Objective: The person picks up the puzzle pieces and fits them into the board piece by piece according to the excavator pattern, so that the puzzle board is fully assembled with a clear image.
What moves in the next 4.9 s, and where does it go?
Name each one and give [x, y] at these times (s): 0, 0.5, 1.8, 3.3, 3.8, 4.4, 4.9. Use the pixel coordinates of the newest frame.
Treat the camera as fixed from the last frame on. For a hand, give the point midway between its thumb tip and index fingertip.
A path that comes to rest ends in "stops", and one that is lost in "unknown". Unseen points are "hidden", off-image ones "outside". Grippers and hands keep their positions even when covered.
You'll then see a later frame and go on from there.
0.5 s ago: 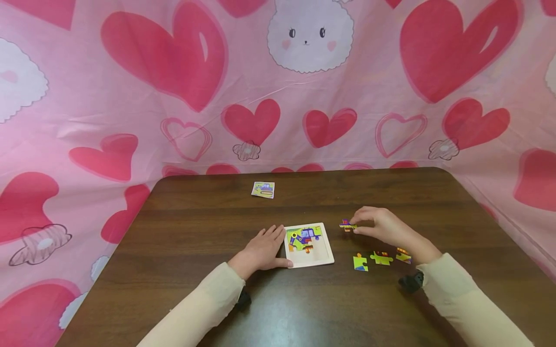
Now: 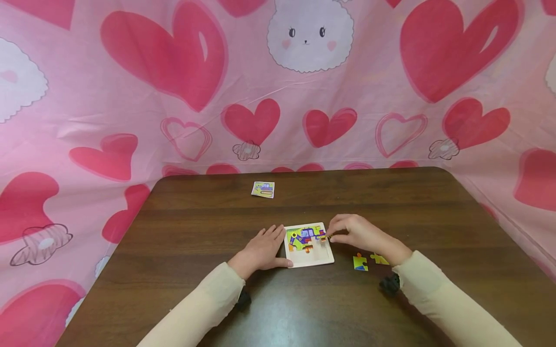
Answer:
green puzzle piece with blue corner: [361, 262] [361, 262] [361, 262] [360, 263] [360, 263] [357, 259] [340, 254]
right hand: [329, 244] [320, 249] [320, 251] [361, 267] [362, 268] [359, 263] [340, 258]

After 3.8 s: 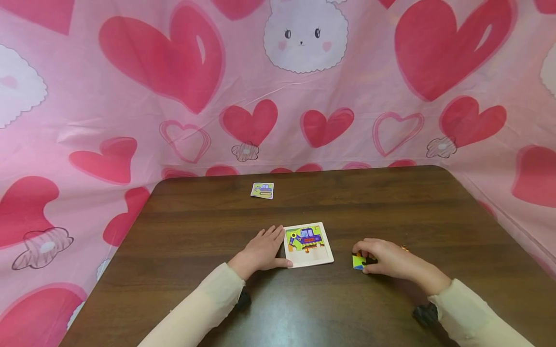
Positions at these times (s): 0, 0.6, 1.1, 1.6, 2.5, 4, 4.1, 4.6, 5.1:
green puzzle piece with blue corner: [359, 261] [356, 258] [338, 253] [316, 255] [295, 256] stops
right hand: [360, 267] [358, 261] [339, 257] [316, 257] [296, 259] [298, 261] [299, 260] [305, 251] [332, 237]

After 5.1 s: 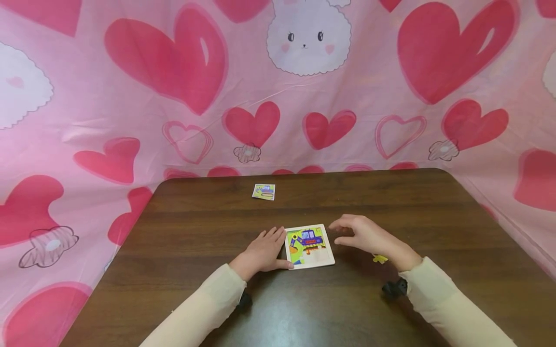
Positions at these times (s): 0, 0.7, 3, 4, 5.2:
wide green puzzle piece with side tabs: [380, 258] [381, 258] [344, 240] [308, 256] [308, 256]
right hand: [334, 239] [373, 247] [347, 245] [311, 264] [309, 264]

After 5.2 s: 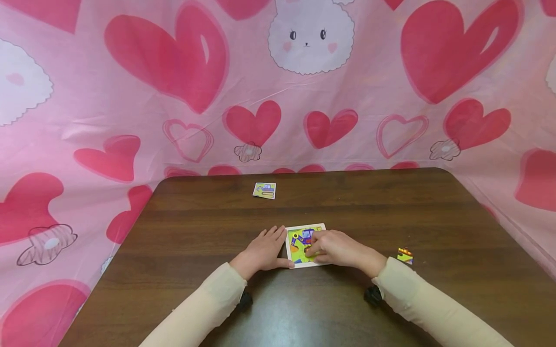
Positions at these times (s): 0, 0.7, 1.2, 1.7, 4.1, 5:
green corner puzzle piece with red track: [405, 255] [405, 255] [405, 255] [405, 255] [386, 248] [344, 241]
right hand: [310, 264] [318, 252] [349, 233] [375, 235] [388, 251] [347, 243]

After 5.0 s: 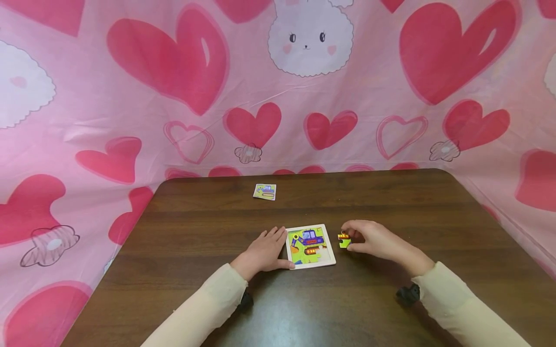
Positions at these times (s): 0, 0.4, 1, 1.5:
green corner puzzle piece with red track: [344, 241] [330, 245] [322, 253] [321, 255]
right hand: [347, 244] [334, 249] [322, 259] [325, 263]

